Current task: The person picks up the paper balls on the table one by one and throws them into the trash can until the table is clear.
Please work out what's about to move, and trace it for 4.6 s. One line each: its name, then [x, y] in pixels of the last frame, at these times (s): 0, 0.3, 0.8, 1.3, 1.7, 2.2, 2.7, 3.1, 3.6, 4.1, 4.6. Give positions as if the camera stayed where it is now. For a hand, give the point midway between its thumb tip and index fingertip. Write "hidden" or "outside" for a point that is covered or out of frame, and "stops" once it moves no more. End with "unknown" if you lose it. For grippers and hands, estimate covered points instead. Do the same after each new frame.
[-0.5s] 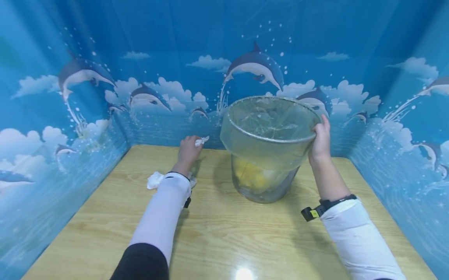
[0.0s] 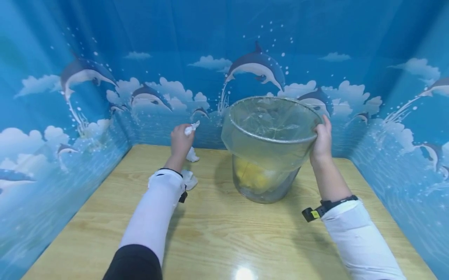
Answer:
crumpled white paper ball: [191, 128] [193, 117] [204, 108] [228, 100] [250, 99] [265, 106] [267, 108] [248, 183] stops
left hand: [192, 128] [195, 116] [207, 106] [231, 99] [253, 99] [268, 108] [271, 110] [271, 106] [258, 104] [236, 107] [215, 115]

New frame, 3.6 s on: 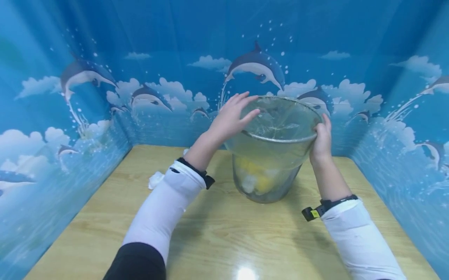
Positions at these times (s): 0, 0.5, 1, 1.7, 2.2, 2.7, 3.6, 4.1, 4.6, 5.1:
left hand: [258, 104] [235, 107] [214, 115] [195, 148] [191, 165] [194, 174] [195, 181] [195, 182] stops

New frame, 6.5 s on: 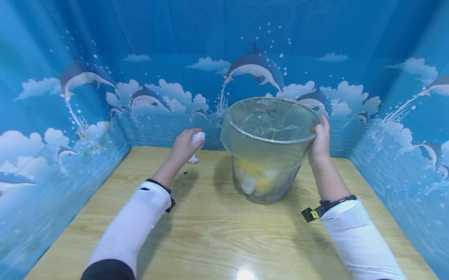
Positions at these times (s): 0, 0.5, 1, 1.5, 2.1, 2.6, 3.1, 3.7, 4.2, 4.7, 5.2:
crumpled white paper ball: [199, 138] [210, 114] [226, 98] [246, 102] [259, 109] hidden hidden hidden hidden hidden hidden
left hand: [202, 136] [214, 112] [231, 94] [251, 98] [264, 103] [266, 99] unknown

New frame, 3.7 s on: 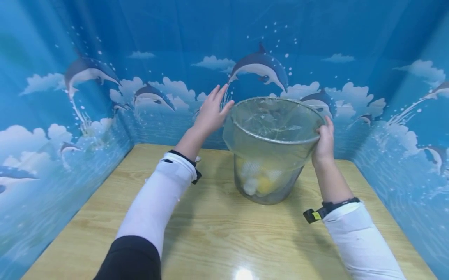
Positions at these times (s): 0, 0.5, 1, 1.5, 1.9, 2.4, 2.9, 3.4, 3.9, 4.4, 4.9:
crumpled white paper ball: [198, 159] [198, 159] [198, 159] [198, 159] [200, 157] [202, 156] [206, 158] [207, 160] [206, 157] [202, 141] [198, 115]
left hand: [227, 92] [201, 98] [195, 113] [195, 135] [199, 148] [201, 158] [205, 161] [205, 163] [203, 160] [199, 143] [197, 118]

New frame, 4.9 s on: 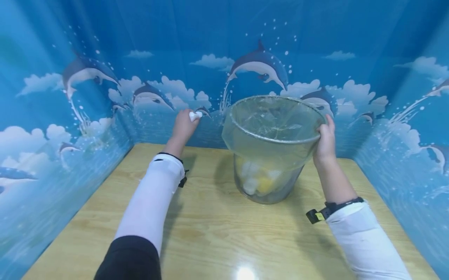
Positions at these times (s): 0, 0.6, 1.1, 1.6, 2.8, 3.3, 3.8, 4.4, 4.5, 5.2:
crumpled white paper ball: [195, 115] [209, 92] [236, 93] [260, 97] hidden hidden hidden hidden hidden hidden
left hand: [196, 117] [212, 92] [239, 92] [264, 97] [280, 105] [268, 100] [240, 100] [193, 125] [187, 132] [167, 172]

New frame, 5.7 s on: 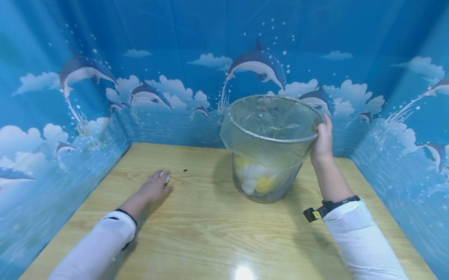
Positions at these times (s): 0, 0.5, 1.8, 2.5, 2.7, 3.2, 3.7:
crumpled white paper ball: [166, 179] [170, 179] [176, 176] [191, 130] [201, 116] [227, 101] hidden
left hand: [170, 180] [172, 181] [175, 176] [195, 127] [206, 114] [234, 97] unknown

